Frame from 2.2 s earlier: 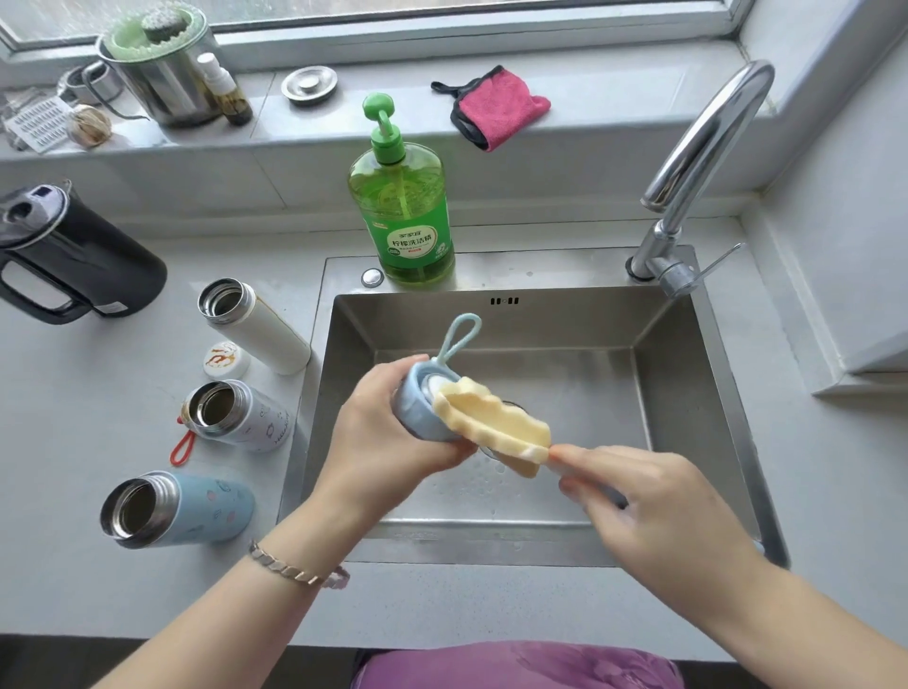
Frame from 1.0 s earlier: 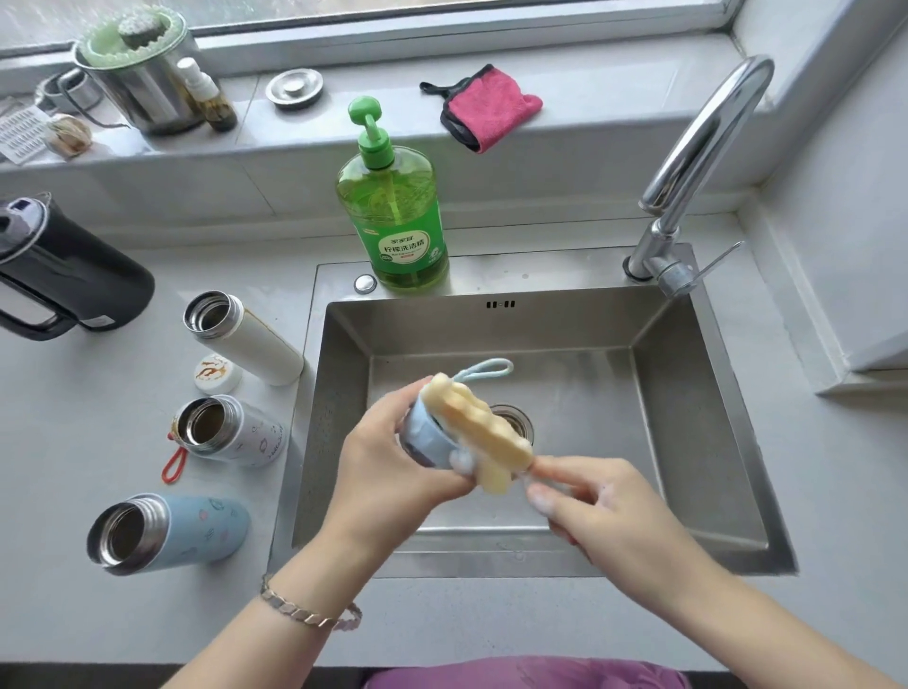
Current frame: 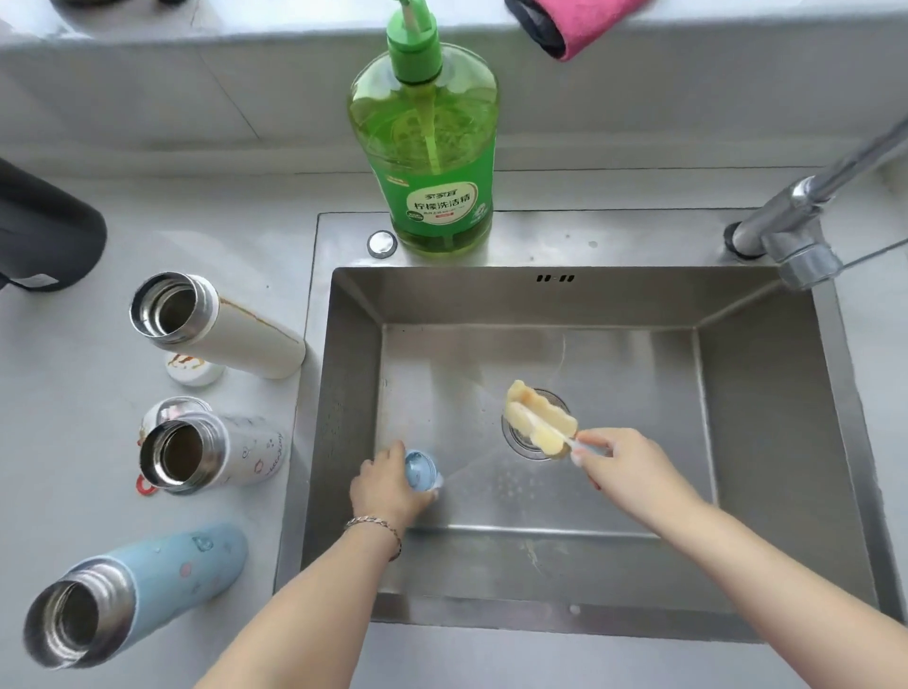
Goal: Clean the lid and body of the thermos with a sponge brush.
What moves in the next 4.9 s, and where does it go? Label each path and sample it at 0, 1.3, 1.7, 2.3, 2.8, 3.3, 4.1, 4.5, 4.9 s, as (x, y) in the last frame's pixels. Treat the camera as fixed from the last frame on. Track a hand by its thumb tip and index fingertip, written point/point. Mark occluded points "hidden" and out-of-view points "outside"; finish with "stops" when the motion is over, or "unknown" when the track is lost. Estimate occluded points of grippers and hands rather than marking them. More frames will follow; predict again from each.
yellow sponge brush with blue handle: (539, 419) (542, 547) (610, 587) (692, 512) (699, 498) (741, 484) (772, 501) (586, 586) (698, 500)
light blue thermos lid with loop: (420, 470) (407, 499) stops
light blue patterned thermos body: (146, 588) (163, 597) (490, 611) (612, 567) (604, 569) (674, 611) (652, 632) (584, 564) (596, 602)
left hand: (440, 482)/(404, 456) (179, 651)/(140, 629) (457, 631)/(458, 634) (590, 603)/(626, 617) (570, 595)/(601, 602) (600, 644)/(649, 663) (577, 668)/(576, 647) (572, 628)/(532, 622) (580, 655)/(601, 641)
right hand: (574, 448)/(558, 448) (599, 603)/(581, 593) (660, 681)/(628, 683) (733, 593)/(679, 572) (746, 585)/(706, 532) (773, 543)/(717, 546) (736, 679)/(733, 551) outside/(606, 628) (724, 586)/(685, 560)

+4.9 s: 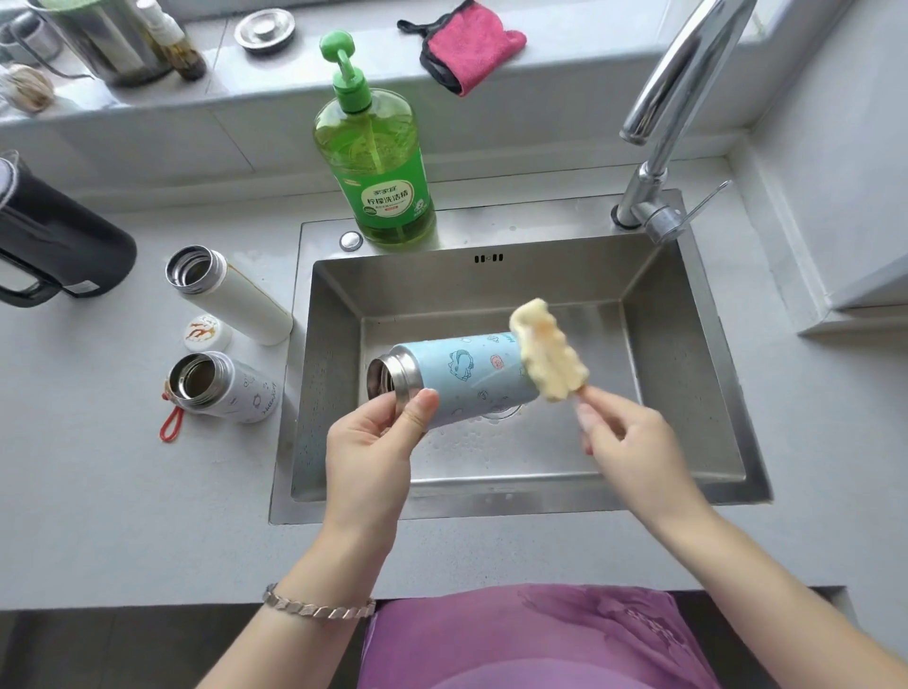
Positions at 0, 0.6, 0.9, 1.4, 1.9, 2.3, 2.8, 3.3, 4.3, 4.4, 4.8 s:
yellow sponge brush with blue handle: (548, 349) (550, 346) (516, 355) (534, 365) (496, 370) (556, 372) (559, 331) (543, 357) (472, 373) (514, 362) (516, 369)
light blue patterned thermos body: (457, 378) (471, 376) (481, 396) (465, 402) (472, 423) (468, 410) (504, 416) (461, 410) (484, 424) (481, 409) (480, 411)
left hand: (440, 393)/(456, 393) (466, 411)/(469, 419) (472, 440)/(459, 449) (443, 440)/(454, 472) (448, 461)/(428, 466) (439, 455)/(425, 462) (461, 485)/(462, 455) (410, 413)/(434, 420) (458, 436)/(446, 457) stops
right hand: (570, 405)/(543, 391) (579, 399)/(548, 387) (565, 401)/(531, 386) (569, 398)/(539, 396) (550, 403)/(521, 405) (581, 398)/(562, 399) (576, 383)/(546, 384) (590, 401)/(570, 375) (530, 424)/(501, 423) (568, 400)/(539, 382) (565, 413)/(536, 395)

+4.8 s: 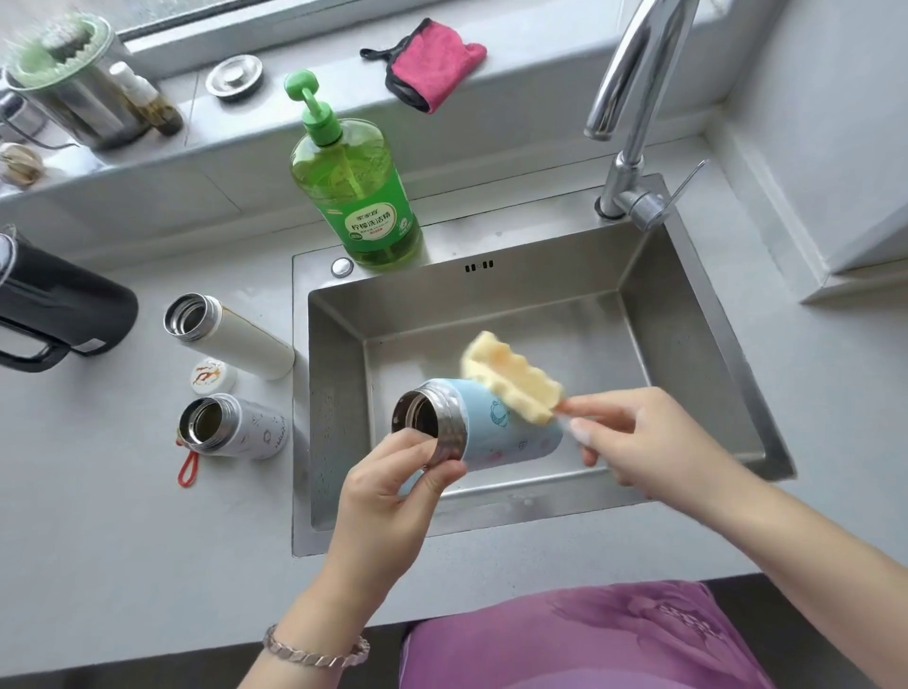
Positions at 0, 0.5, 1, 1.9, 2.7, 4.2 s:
yellow sponge brush with blue handle: (512, 378) (540, 409) (533, 349) (511, 311) (517, 376) (500, 374)
light blue patterned thermos body: (480, 425) (494, 455) (476, 409) (502, 425) (457, 402) (455, 400)
left hand: (459, 455)/(448, 479) (473, 476)/(457, 495) (432, 445)/(445, 429) (514, 473)/(477, 378) (488, 451)/(445, 373) (465, 449)/(438, 363)
right hand: (566, 416)/(534, 401) (581, 427)/(552, 415) (560, 389)/(540, 407) (492, 428)/(530, 353) (566, 421)/(541, 409) (549, 420)/(519, 409)

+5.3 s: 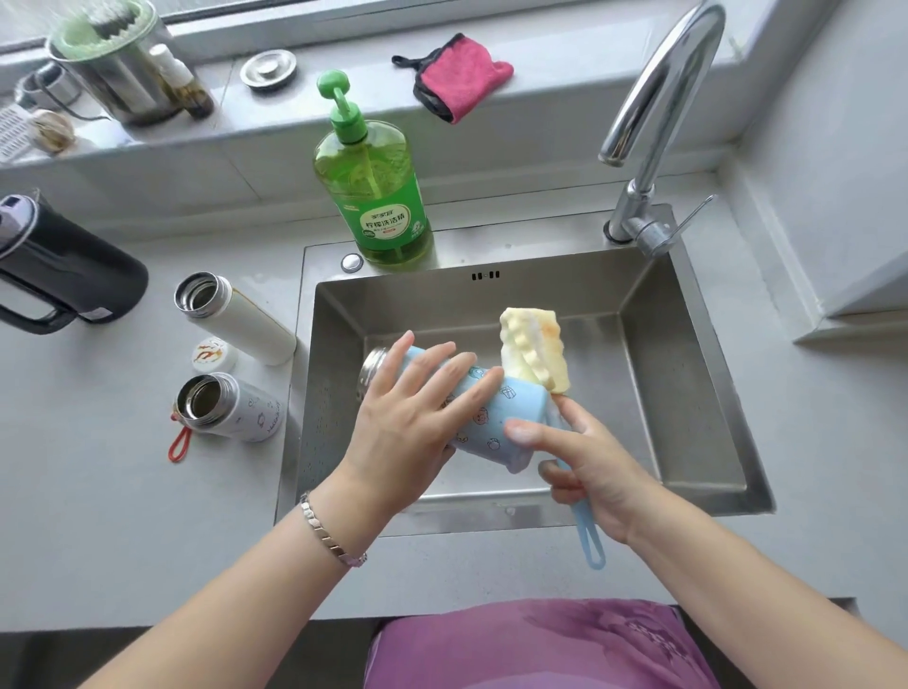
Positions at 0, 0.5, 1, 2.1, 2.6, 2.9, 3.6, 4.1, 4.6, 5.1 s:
yellow sponge brush with blue handle: (533, 349) (540, 333) (493, 391) (519, 397) (515, 410) (526, 408) (506, 451) (509, 449) (505, 474) (487, 445)
light blue patterned thermos body: (475, 405) (459, 391) (447, 434) (418, 394) (421, 386) (411, 419) (429, 467) (431, 450) (445, 475) (437, 463)
left hand: (448, 410)/(488, 361) (439, 350)/(456, 371) (493, 459)/(462, 405) (457, 436)/(414, 347) (450, 425)/(412, 340) (429, 459)/(415, 372) (434, 519)/(441, 430) (441, 490)/(445, 406) (452, 516)/(456, 429) (458, 506)/(442, 422)
right hand: (509, 434)/(502, 393) (498, 427)/(510, 384) (559, 436)/(532, 407) (577, 441)/(551, 421) (567, 448)/(538, 424) (596, 447)/(561, 425) (549, 449)/(531, 440) (543, 453)/(541, 464) (529, 468)/(547, 496) (578, 410)/(572, 414)

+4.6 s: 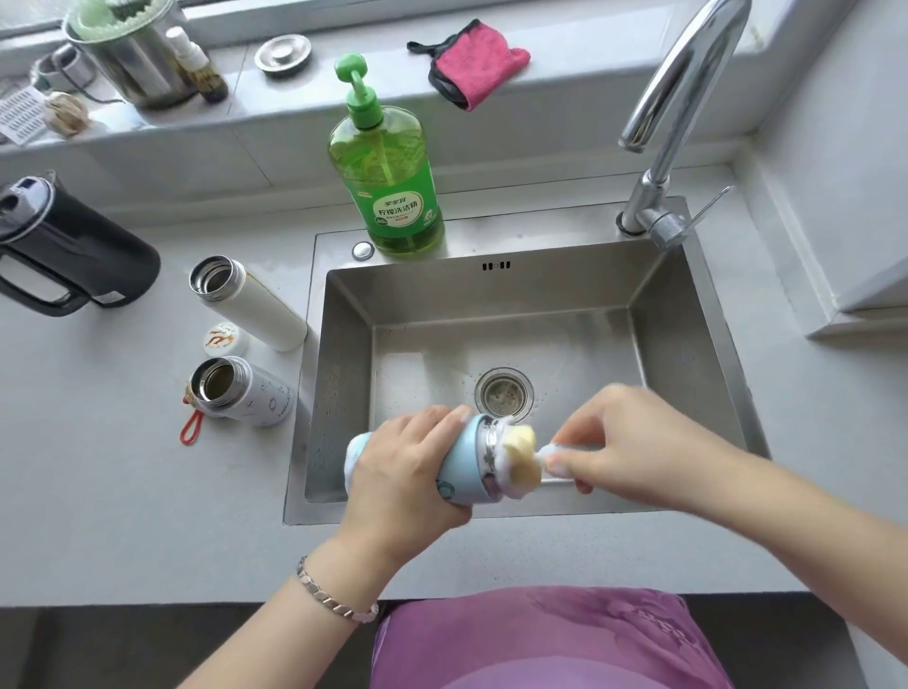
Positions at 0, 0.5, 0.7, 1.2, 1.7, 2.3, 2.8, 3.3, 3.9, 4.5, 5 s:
yellow sponge brush with blue handle: (519, 457) (503, 428) (512, 437) (540, 441) (518, 429) (502, 428) (484, 433) (503, 471) (528, 443) (533, 446) (546, 420)
light blue patterned thermos body: (458, 459) (450, 448) (468, 452) (485, 451) (453, 428) (448, 435) (440, 452) (468, 475) (477, 467) (481, 449) (488, 428)
left hand: (465, 499)/(470, 413) (469, 491)/(455, 407) (495, 491)/(475, 408) (521, 476)/(495, 399) (502, 453)/(463, 381) (502, 474)/(474, 391) (484, 504)/(472, 410) (492, 521)/(499, 431) (497, 515)/(497, 423) (506, 496)/(494, 402) (508, 467)/(499, 384)
right hand: (544, 452)/(561, 479) (594, 394)/(588, 398) (605, 336)/(580, 373) (546, 383)/(531, 431) (583, 359)/(556, 407) (587, 380)/(560, 417) (554, 410)/(547, 414) (527, 449)/(517, 466) (548, 425)/(533, 434) (538, 404)/(541, 439) (604, 318)/(577, 384)

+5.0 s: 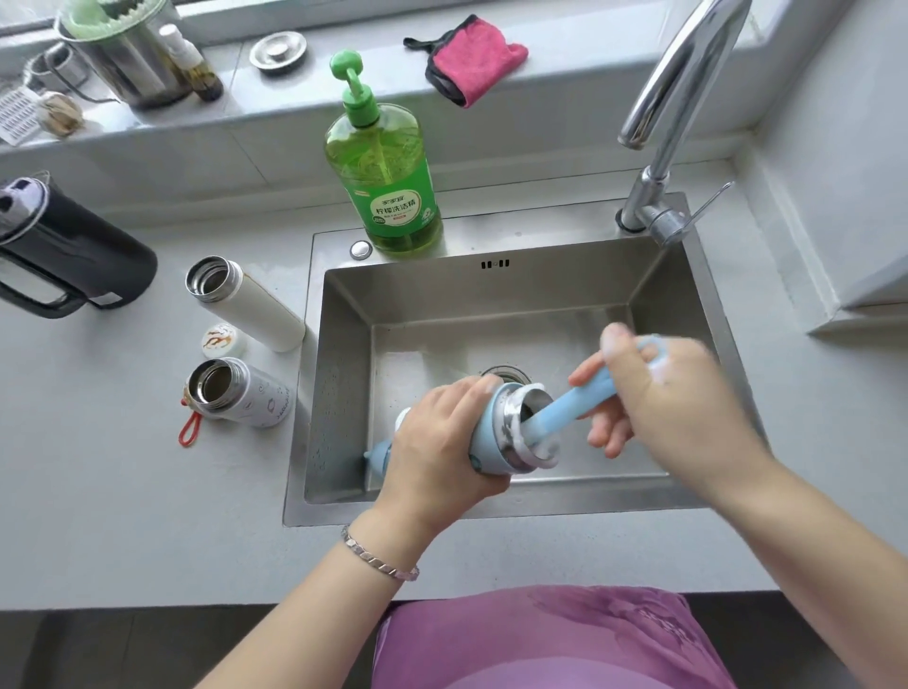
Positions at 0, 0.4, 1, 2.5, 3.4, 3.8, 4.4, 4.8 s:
yellow sponge brush with blue handle: (546, 422) (532, 431) (523, 434) (446, 336) (439, 360) (448, 372) (483, 350) (474, 355)
light blue patterned thermos body: (488, 429) (479, 435) (475, 444) (369, 369) (367, 380) (367, 388) stops
short white patterned thermos body: (241, 392) (241, 392) (241, 392) (241, 392) (396, 393) (424, 385) (439, 388) (451, 401)
left hand: (508, 468)/(499, 384) (507, 481)/(490, 395) (510, 487)/(489, 389) (373, 383)/(360, 350) (397, 413)/(392, 393) (436, 415)/(432, 402) (442, 423)/(428, 417) (451, 435)/(441, 430)
right hand: (604, 318)/(577, 385) (589, 340)/(573, 406) (555, 383)/(543, 432) (511, 339)/(495, 336) (509, 437)/(473, 394) (532, 447)/(504, 403) (568, 408)/(536, 388) (559, 407)/(529, 391)

